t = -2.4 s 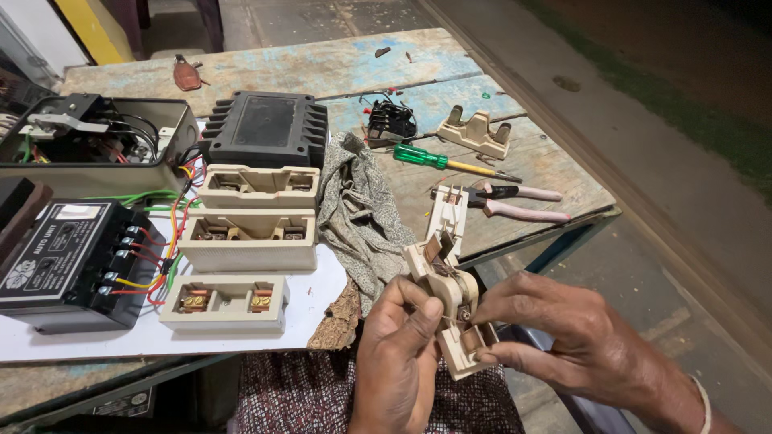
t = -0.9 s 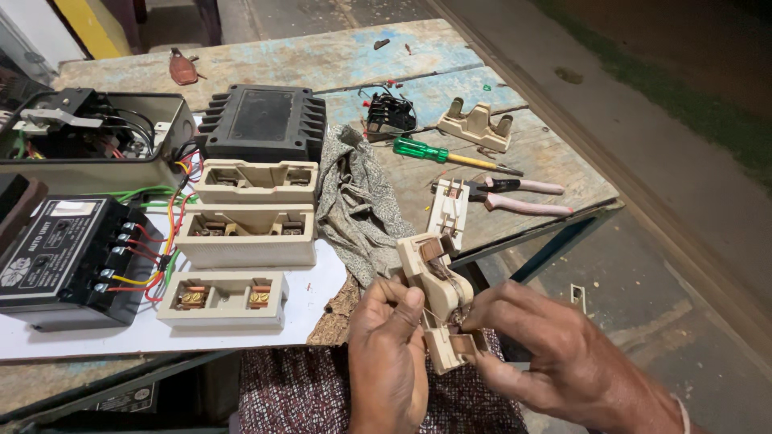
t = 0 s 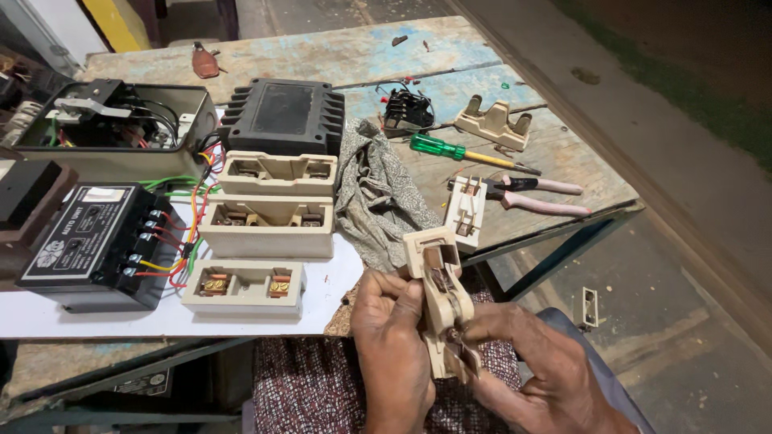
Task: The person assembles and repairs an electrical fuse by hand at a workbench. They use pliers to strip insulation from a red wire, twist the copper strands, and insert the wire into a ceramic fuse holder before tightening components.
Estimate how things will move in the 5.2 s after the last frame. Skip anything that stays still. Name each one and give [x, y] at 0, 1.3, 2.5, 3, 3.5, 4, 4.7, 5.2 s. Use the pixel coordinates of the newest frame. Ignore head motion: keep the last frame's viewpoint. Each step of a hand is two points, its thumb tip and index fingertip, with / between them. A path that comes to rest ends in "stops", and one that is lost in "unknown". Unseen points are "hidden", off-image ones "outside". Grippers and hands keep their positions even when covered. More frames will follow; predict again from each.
large beige ceramic fuse carrier: [443, 301] [461, 317] [444, 311] [442, 333] [430, 344] [432, 352] [438, 362] [433, 374]
left hand: [414, 281]/[410, 292] [432, 295]/[436, 304] [449, 315]/[443, 327] [425, 306]/[426, 318] [431, 303]/[421, 310] [447, 316]/[428, 322] [439, 301]/[427, 309] [446, 297]/[433, 306]
right hand: [478, 372]/[475, 330] [472, 358]/[433, 328] [452, 356]/[429, 360] [448, 363]/[416, 332] [439, 377]/[410, 343] [443, 394]/[421, 331] [450, 400]/[434, 350] [521, 374]/[474, 333]

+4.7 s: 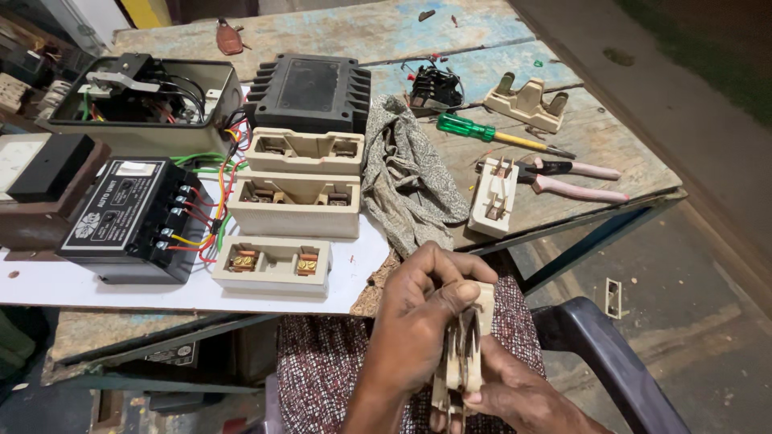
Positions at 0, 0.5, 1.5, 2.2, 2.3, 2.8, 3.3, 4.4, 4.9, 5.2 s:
large beige ceramic fuse carrier: [466, 347] [465, 359] [531, 395] [513, 390] [508, 390] [487, 394] [484, 394] [497, 398] stops
left hand: [471, 286]/[460, 293] [480, 282]/[466, 290] [507, 347]/[515, 335] [510, 373]/[513, 333] [504, 375]/[503, 339] [496, 365]/[483, 356] [481, 367]/[479, 358] [495, 383]/[492, 368] [502, 384]/[488, 334] [496, 383]/[473, 301]
right hand: [475, 386]/[458, 336] [553, 364]/[502, 321] [530, 336]/[535, 338] [523, 340]/[529, 344] [520, 351]/[525, 353] [499, 380]/[506, 387] [506, 378]/[499, 385] [507, 348]/[502, 338] [502, 345]/[499, 345] [502, 345]/[503, 348]

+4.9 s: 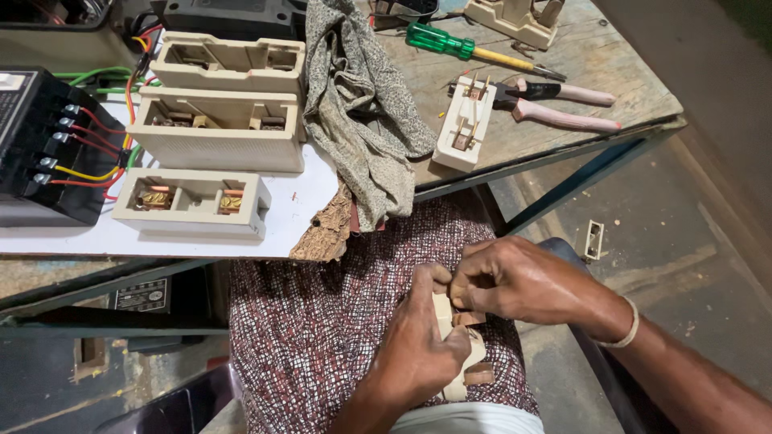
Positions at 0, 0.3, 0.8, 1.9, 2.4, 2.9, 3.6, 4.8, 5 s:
large beige ceramic fuse carrier: [460, 347] [457, 349] [443, 355] [444, 356] [449, 354] [449, 357] [452, 366] [458, 357] [455, 352]
left hand: [458, 339]/[449, 287] [453, 338]/[435, 251] [446, 337]/[452, 314] [454, 316]/[454, 322] [453, 330]/[454, 319] [450, 333]/[449, 320] [455, 344]/[454, 312] [453, 337]/[447, 303] [450, 341]/[442, 309]
right hand: [463, 299]/[460, 298] [462, 298]/[464, 302] [464, 335]/[456, 313] [468, 384]/[469, 342] [495, 321]/[486, 302] [469, 334]/[459, 302] [451, 325]/[449, 315] [484, 288]/[468, 282] [482, 305]/[467, 294]

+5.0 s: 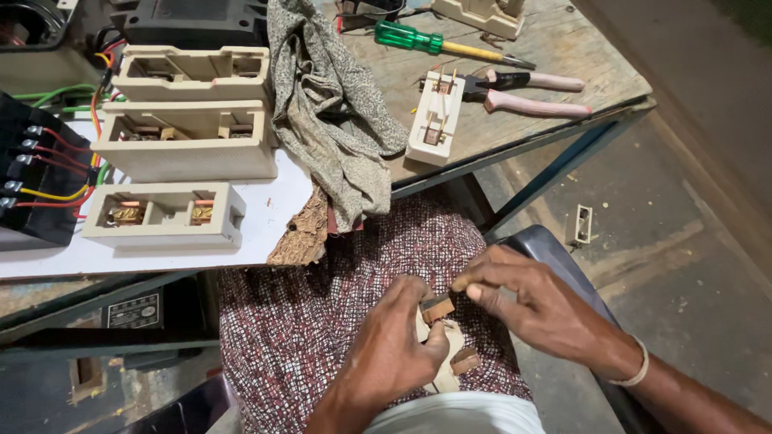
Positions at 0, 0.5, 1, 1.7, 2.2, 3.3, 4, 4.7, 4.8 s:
large beige ceramic fuse carrier: [446, 344] [440, 349] [441, 350] [440, 345] [439, 334] [424, 201] [216, 58] [138, 98] [143, 101]
left hand: [442, 333]/[433, 302] [427, 333]/[427, 305] [431, 337]/[432, 311] [428, 322]/[430, 309] [419, 317]/[422, 299] [361, 248]/[325, 187] [64, 161]/[15, 83] [52, 166]/[9, 49] [47, 162]/[19, 51]
right hand: [470, 296]/[456, 285] [448, 336]/[437, 296] [450, 339]/[452, 310] [488, 314]/[478, 287] [445, 356]/[451, 316] [441, 160]/[422, 129] [133, 83]/[151, 36] [16, 108]/[79, 44] [74, 120]/[116, 53]

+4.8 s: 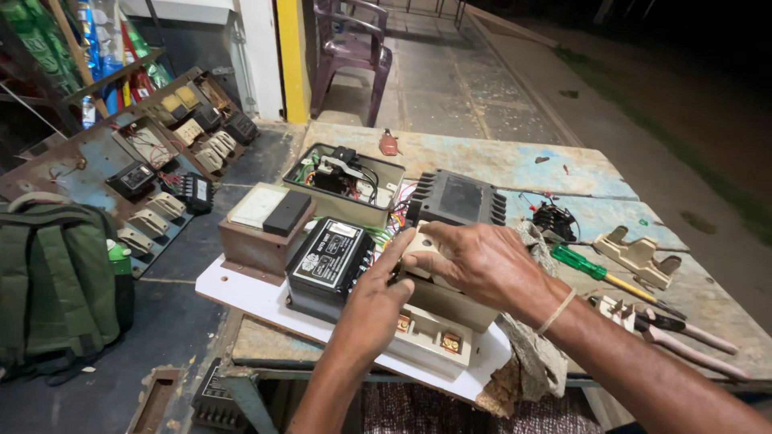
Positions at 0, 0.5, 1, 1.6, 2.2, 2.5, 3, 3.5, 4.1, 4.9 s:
large beige ceramic fuse carrier: [432, 258] [432, 262] [404, 269] [453, 269] stops
small white ceramic fuse carrier: [615, 312] [615, 312] [615, 312] [620, 330] [581, 308] [573, 304] [568, 295] stops
pink-handled pliers: [662, 330] [662, 330] [662, 330] [662, 330] [662, 330] [662, 330] [662, 330] [662, 330] [662, 330] [673, 318]
short red wire: [545, 240] [545, 240] [545, 240] [545, 240] [545, 240] [545, 240] [545, 240] [527, 225] [656, 294] [658, 307]
left hand: [407, 287]/[411, 228] [420, 242]/[430, 239] [396, 256]/[392, 252] [608, 326]/[613, 302] [564, 318]/[557, 271] [550, 317]/[530, 267] [572, 295]/[578, 257] [534, 301]/[532, 263] [623, 310]/[633, 286] [636, 315]/[643, 312]
right hand: [418, 266]/[429, 231] [422, 246]/[421, 237] [428, 261]/[431, 267] [633, 352]/[660, 310] [607, 338]/[589, 304] [596, 322]/[592, 290] [618, 260]/[607, 253] [536, 251]/[542, 251] [670, 296]/[658, 299] [670, 340]/[684, 309]

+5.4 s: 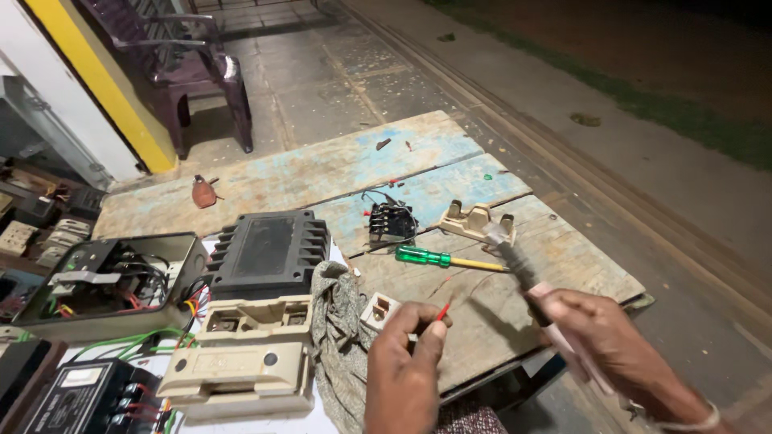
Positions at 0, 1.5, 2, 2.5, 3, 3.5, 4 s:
pink-handled pliers: [534, 289] [507, 386] [498, 427] [614, 382] [645, 424] [654, 415] [611, 423]
short red wire: [442, 315] [450, 378] [474, 396] [504, 418] outside outside outside
left hand: [441, 329]/[448, 328] [449, 400]/[446, 377] [482, 429]/[478, 408] outside/[487, 410] outside outside outside
right hand: [544, 303]/[532, 303] [525, 398]/[487, 401] outside/[505, 397] [552, 433]/[549, 392] outside/[574, 413] outside/[588, 411] outside/[552, 430]

